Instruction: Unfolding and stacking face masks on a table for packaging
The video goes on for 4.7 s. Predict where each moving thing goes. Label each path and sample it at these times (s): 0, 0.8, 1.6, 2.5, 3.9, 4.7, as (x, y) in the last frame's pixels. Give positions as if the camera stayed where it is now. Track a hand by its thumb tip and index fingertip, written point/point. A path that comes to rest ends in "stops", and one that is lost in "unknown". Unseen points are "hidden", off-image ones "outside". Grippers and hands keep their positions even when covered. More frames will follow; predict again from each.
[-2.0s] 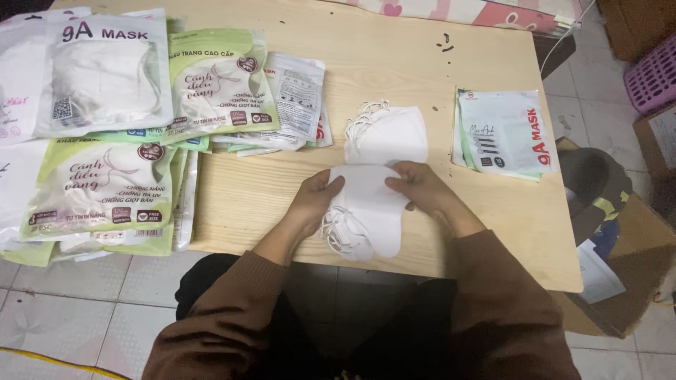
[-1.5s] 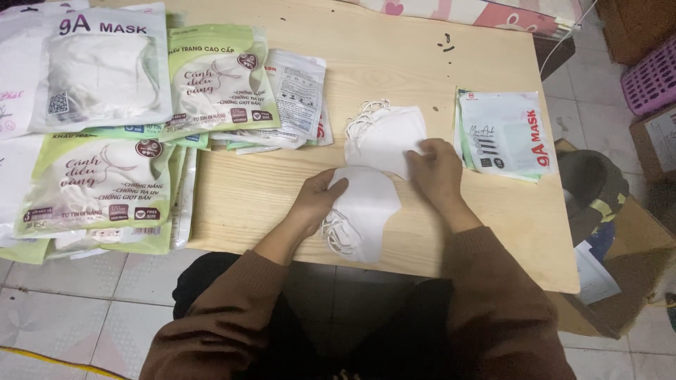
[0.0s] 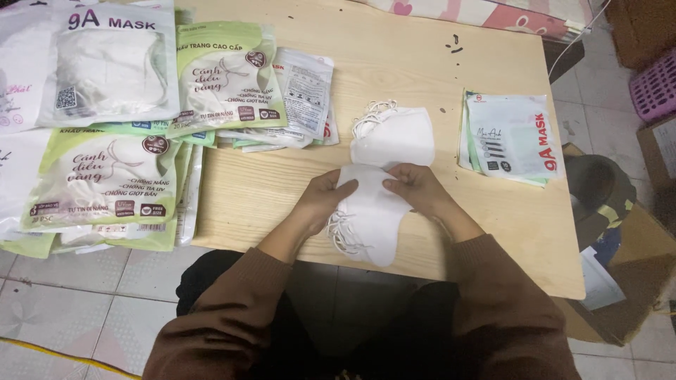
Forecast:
white face mask: (395, 136) (396, 140) (384, 204) (369, 212) hidden hidden
white face mask: hidden hidden (396, 133) (397, 140) (407, 180) (372, 212)
right hand: (384, 185)/(382, 179) (427, 150)/(437, 139) (401, 172)/(397, 164) (414, 157)/(436, 138) (417, 169)/(423, 149) (388, 184)/(390, 163)

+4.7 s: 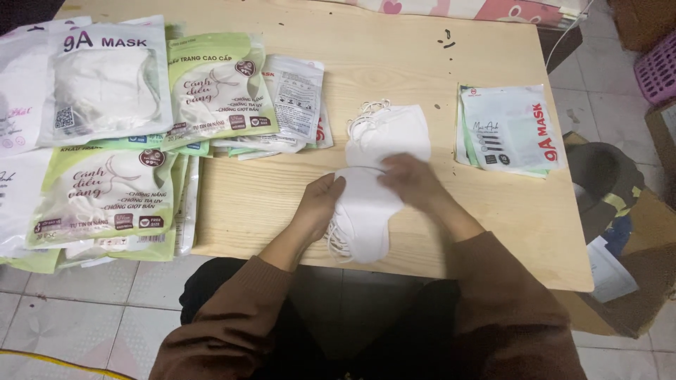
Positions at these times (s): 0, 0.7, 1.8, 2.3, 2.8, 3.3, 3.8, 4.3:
white face mask: (391, 134) (394, 139) (365, 212) (366, 212) hidden hidden hidden hidden
white face mask: hidden hidden (388, 134) (389, 138) (401, 154) (367, 206) (367, 213) (368, 214)
right hand: (380, 184)/(382, 162) (418, 143)/(431, 124) (396, 157)/(393, 153) (407, 154)/(422, 142) (423, 135)/(427, 132) (380, 173)/(382, 171) (408, 145)/(422, 138) (412, 138)/(421, 134)

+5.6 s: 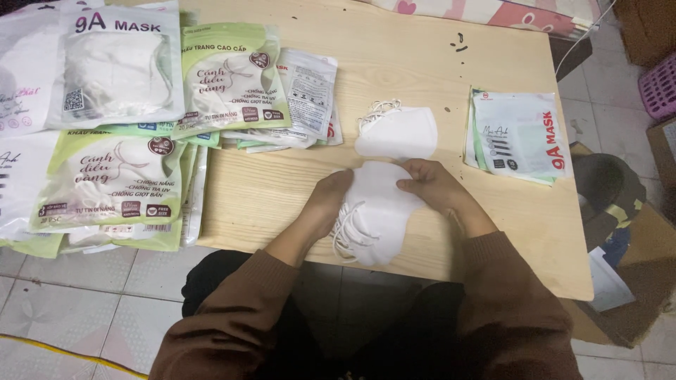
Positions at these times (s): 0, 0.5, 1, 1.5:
white face mask: (380, 209) (402, 197) (377, 220) (380, 217)
left hand: (351, 173)/(356, 173) (353, 182)/(363, 173) (356, 183)/(358, 179) (363, 187)/(373, 173)
right hand: (396, 183)/(391, 175) (417, 170)/(411, 164) (411, 150)/(414, 146) (414, 151)/(424, 141)

